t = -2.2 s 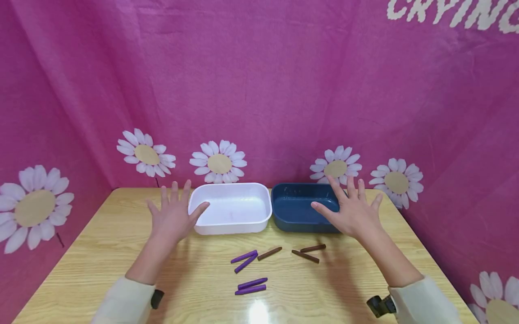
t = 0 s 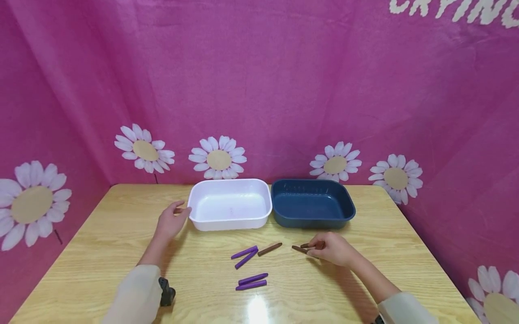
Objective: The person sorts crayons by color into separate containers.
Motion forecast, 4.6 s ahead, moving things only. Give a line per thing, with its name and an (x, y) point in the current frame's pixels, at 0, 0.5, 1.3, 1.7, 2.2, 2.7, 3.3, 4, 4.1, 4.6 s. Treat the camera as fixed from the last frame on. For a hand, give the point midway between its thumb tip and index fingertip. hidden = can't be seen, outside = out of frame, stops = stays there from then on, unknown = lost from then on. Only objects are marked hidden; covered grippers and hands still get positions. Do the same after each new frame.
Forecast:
brown crayon: (304, 251) (304, 251) (304, 251) (304, 251) (305, 245) (300, 239) (296, 234) (288, 227) (286, 226) (282, 220)
right hand: (309, 247) (307, 250) (308, 249) (308, 249) (308, 244) (305, 237) (300, 233) (291, 227) (290, 227) (285, 221)

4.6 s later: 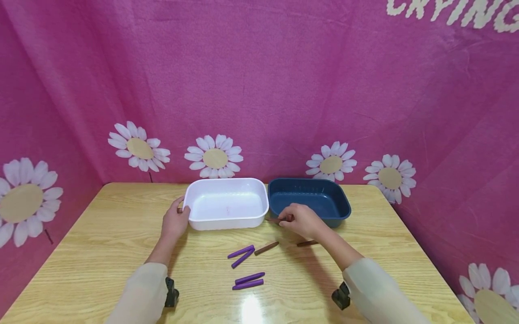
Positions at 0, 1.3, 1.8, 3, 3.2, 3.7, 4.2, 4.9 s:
brown crayon: (279, 220) (261, 213) (254, 212) (242, 211) (241, 211) hidden hidden hidden
right hand: (281, 220) (266, 213) (259, 211) (248, 210) (248, 210) (249, 208) (254, 205) (269, 207)

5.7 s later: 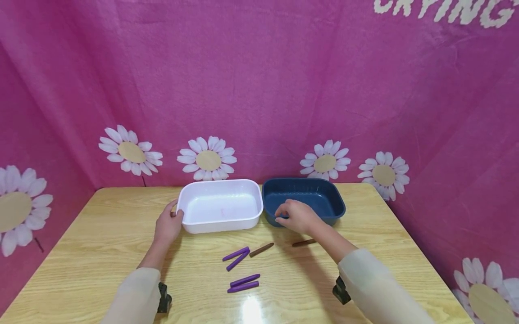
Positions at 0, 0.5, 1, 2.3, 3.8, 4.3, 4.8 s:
brown crayon: (304, 243) (304, 243) (304, 243) (301, 241) (300, 235) (298, 235) (293, 233)
right hand: (279, 217) (289, 224) (303, 235) (308, 240) (307, 234) (304, 235) (301, 234)

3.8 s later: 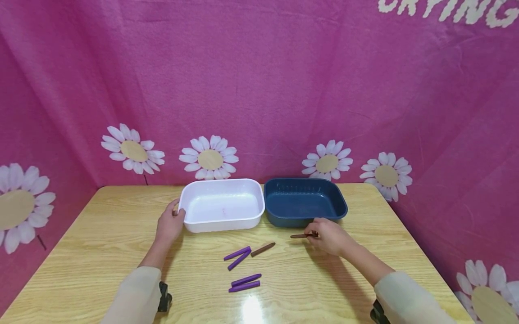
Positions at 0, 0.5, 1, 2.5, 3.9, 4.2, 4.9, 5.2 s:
brown crayon: (304, 236) (302, 236) (297, 234) (279, 220) (259, 212) (256, 211) (249, 209) (247, 208)
right hand: (308, 235) (306, 235) (302, 234) (282, 220) (265, 213) (264, 211) (256, 208) (254, 208)

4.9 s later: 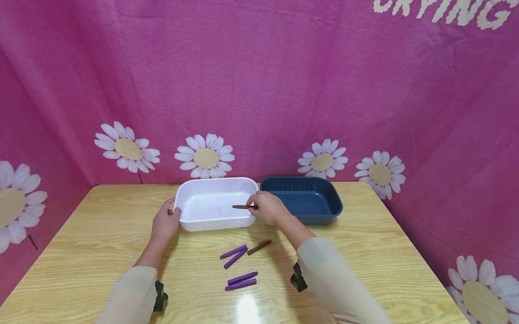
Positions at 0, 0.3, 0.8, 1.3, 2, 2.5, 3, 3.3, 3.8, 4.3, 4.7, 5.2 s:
brown crayon: (245, 207) (243, 206) (238, 208) (232, 209) (232, 200) stops
right hand: (252, 206) (250, 207) (245, 208) (239, 208) (241, 207) (243, 205) (248, 205) (250, 207) (257, 211) (261, 216) (262, 221) (265, 228)

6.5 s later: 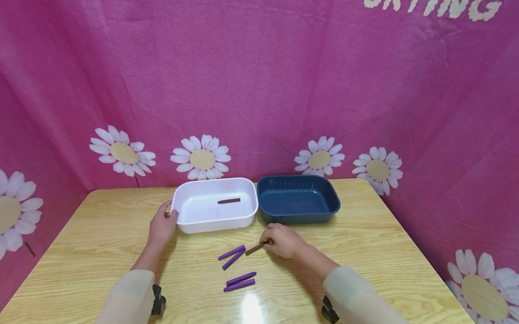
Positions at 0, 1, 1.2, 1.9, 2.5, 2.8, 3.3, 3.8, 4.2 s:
brown crayon: (258, 248) (260, 246) (260, 245) (258, 240) (259, 236) (258, 236) (258, 230) (255, 228) (253, 227)
right hand: (266, 242) (268, 243) (269, 242) (267, 237) (267, 235) (267, 234) (266, 230) (264, 227) (262, 225)

